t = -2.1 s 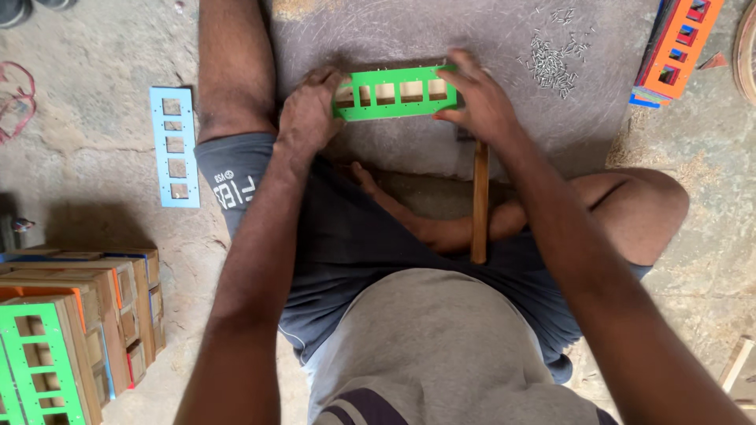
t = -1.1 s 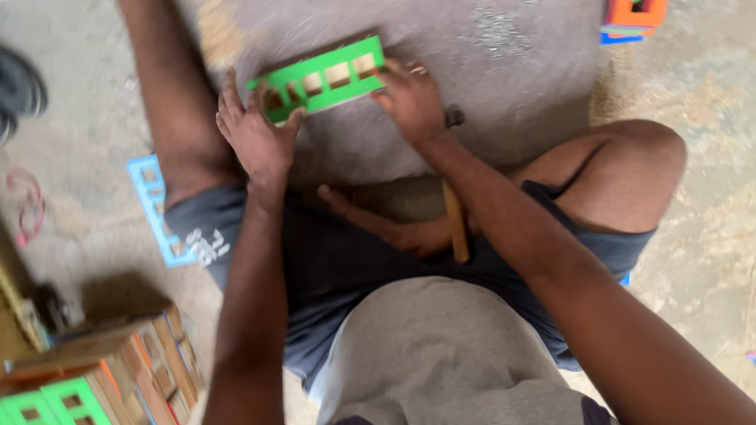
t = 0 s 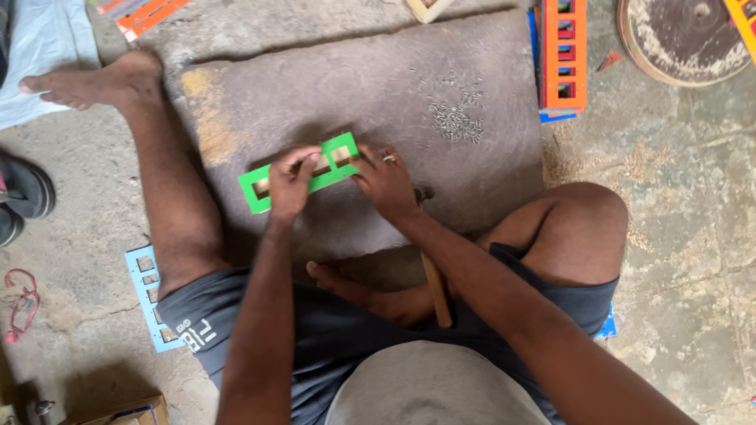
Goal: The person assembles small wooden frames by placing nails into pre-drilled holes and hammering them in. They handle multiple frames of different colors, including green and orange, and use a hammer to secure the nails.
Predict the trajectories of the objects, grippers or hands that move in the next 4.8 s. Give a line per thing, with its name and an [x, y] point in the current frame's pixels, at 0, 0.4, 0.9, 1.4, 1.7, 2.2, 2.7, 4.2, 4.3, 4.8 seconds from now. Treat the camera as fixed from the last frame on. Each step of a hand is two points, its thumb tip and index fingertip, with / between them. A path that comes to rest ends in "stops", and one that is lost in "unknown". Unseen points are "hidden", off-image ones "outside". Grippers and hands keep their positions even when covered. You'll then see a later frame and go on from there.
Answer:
wooden frame with green faceplate: [300, 172] [305, 171] [303, 174] [304, 177] [302, 177] [304, 177] [304, 175] [321, 157] stops
hammer with wooden handle: [432, 272] [432, 272] [432, 272] [424, 254] [403, 215] [409, 210] [419, 202] [426, 250] stops
left hand: [317, 155]/[320, 147] [321, 153]/[321, 140] [342, 171]/[339, 163] [346, 179]/[344, 172] [347, 177]/[345, 171] [347, 182]/[332, 160] [345, 183]/[333, 144] [429, 107]/[423, 106] [421, 124]/[419, 118] [282, 200]/[278, 196]
right hand: [351, 179]/[350, 157] [356, 179]/[337, 138] [355, 180]/[342, 142] [404, 224]/[426, 199] [404, 226]/[411, 206] [399, 222]/[401, 211] [417, 219]/[425, 210] [397, 255]/[410, 234] [398, 255]/[410, 230] [407, 247]/[408, 233]

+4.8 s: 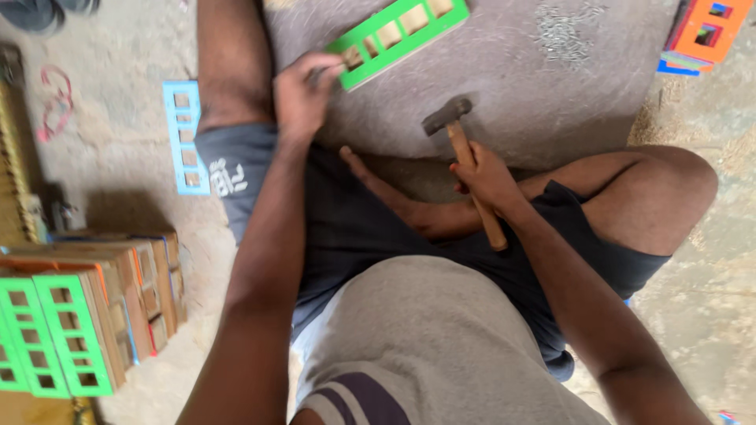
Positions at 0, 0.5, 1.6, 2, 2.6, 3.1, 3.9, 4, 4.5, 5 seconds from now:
wooden frame with green faceplate: [396, 33] [394, 37] [384, 50] [397, 28] [368, 62] [394, 21] [395, 26] [392, 30] [379, 30] [371, 71]
hammer with wooden handle: [469, 168] [441, 146] [444, 107] [458, 165] [457, 166] [457, 166] [468, 30] [429, 43] [478, 93] [477, 173]
left hand: [340, 69]/[338, 63] [371, 76]/[370, 69] [364, 87]/[352, 31] [448, 0]/outside [324, 76]/[306, 79] [383, 33]/outside [393, 19]/outside [396, 21]/outside [368, 16]/outside [420, 92]/[419, 29]
right hand: [452, 165]/[456, 153] [438, 168]/[449, 166] [442, 143]/[455, 138] [439, 127]/[450, 115] [427, 36]/[434, 13] [446, 61]/[471, 17] [464, 62]/outside [450, 76]/[440, 6] [469, 125]/[490, 71] [459, 174]/[484, 137]

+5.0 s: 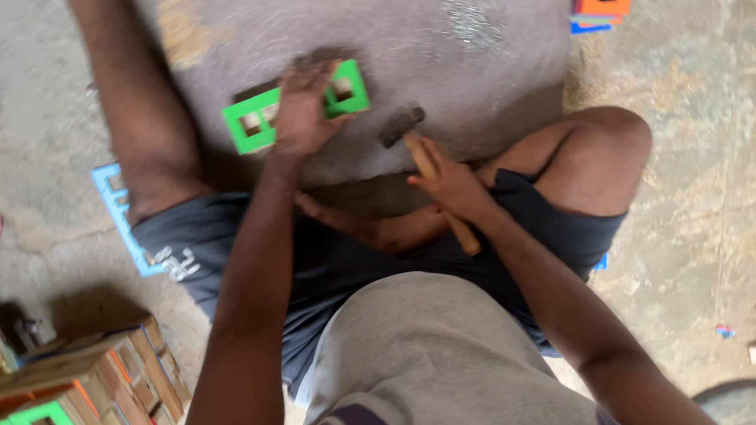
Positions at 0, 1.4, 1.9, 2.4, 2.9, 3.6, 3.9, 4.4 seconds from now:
wooden frame with green faceplate: [295, 107] [284, 99] [282, 104] [285, 105] [287, 103] [309, 70] stops
hammer with wooden handle: [430, 175] [425, 178] [399, 136] [424, 116] [404, 141] [377, 144] [395, 159] [395, 151]
left hand: [352, 111]/[332, 52] [320, 84]/[318, 74] [333, 95]/[329, 87] [335, 103]/[319, 72] [339, 99]/[315, 54] [449, 33]/[444, 33] [445, 34]/[440, 32] [244, 122]/[244, 112]
right hand: [413, 181]/[427, 137] [415, 177]/[415, 164] [398, 164]/[403, 146] [416, 156]/[420, 134] [411, 182]/[420, 176] [394, 182]/[397, 182] [391, 179]/[395, 178] [391, 174]/[398, 176]

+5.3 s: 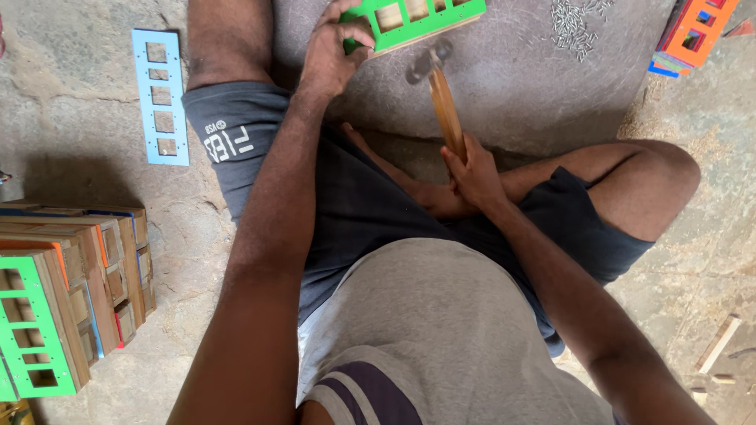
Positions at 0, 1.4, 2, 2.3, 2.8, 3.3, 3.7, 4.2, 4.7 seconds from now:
wooden frame with green faceplate: [413, 17] [404, 32] [413, 14] [412, 11] outside outside outside hidden hidden
hammer with wooden handle: [446, 116] [578, 158] [415, 80] [486, 127] [460, 157] stops
left hand: [374, 53]/[372, 45] [359, 61]/[350, 21] [363, 58]/outside [369, 71]/outside outside outside outside [315, 33]/[319, 22] [351, 43]/[349, 17]
right hand: [442, 148]/[448, 145] [464, 151]/[477, 122] [424, 113]/[437, 104] [471, 157]/[473, 159] [484, 150]/[493, 121] [504, 99]/[504, 77] [531, 111]/[539, 91] [534, 135]/[539, 116] outside

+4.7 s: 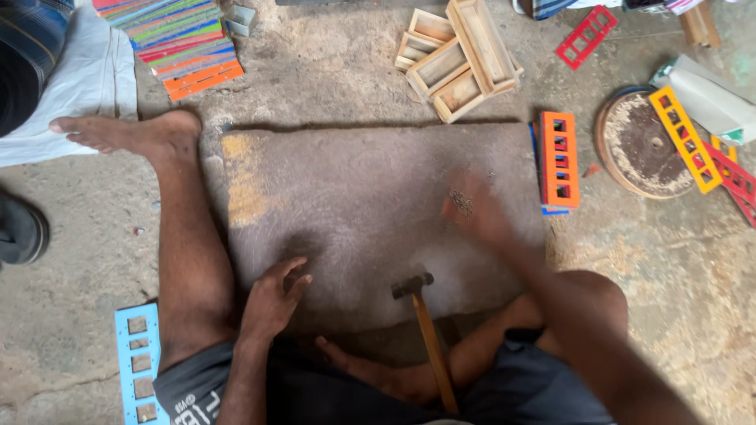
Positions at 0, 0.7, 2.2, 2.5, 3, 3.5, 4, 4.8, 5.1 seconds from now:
hammer with wooden handle: [429, 340] [429, 340] [487, 323] [495, 326] [402, 315] [459, 331] [464, 289] [469, 348] [469, 348]
plain wooden box frame: [482, 42] [349, 183] [325, 207] [337, 209] [349, 210] [350, 241] [358, 244] [333, 264] [328, 266]
left hand: [308, 281]/[302, 259] [299, 258]/[304, 246] [320, 221]/[299, 214] [329, 230]/[311, 224] [337, 237]/[314, 227] [356, 246]/[341, 233] [391, 270]/[355, 230] [380, 280]/[357, 238] [380, 282]/[354, 238]
right hand: [446, 202]/[456, 177] [373, 239]/[377, 227] [471, 350]/[471, 340] [478, 337]/[517, 282] [430, 310]/[425, 258] [468, 356]/[474, 317] [469, 316]/[479, 292] [567, 177]/[593, 174] [550, 190]/[571, 194]

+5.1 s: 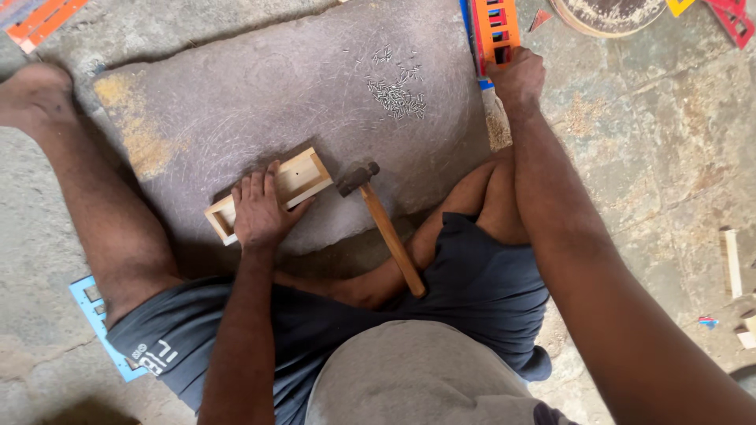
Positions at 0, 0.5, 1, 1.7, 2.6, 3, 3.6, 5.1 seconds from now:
hammer with wooden handle: [384, 228] [384, 228] [384, 228] [384, 228] [384, 228] [384, 228] [384, 228] [337, 186]
plain wooden box frame: [269, 196] [267, 193] [269, 204] [276, 198] [248, 179] [245, 183] [243, 180] [248, 187]
orange faceplate with cutouts: [497, 21] [470, 85] [262, 191] [271, 191] [246, 171] [243, 175] [237, 172] [244, 181]
left hand: [313, 201]/[272, 162] [300, 192]/[259, 152] [234, 237]/[207, 201] [246, 232]/[216, 209] [243, 200]/[204, 170] [386, 109]/[382, 109] [240, 170]/[242, 159] [289, 174]/[277, 162]
right hand: [480, 53]/[506, 52] [459, 80]/[452, 65] [316, 188]/[287, 157] [327, 189]/[318, 157] [294, 171]/[290, 149] [323, 137]/[297, 125] [291, 169]/[292, 159] [354, 204]/[357, 173]

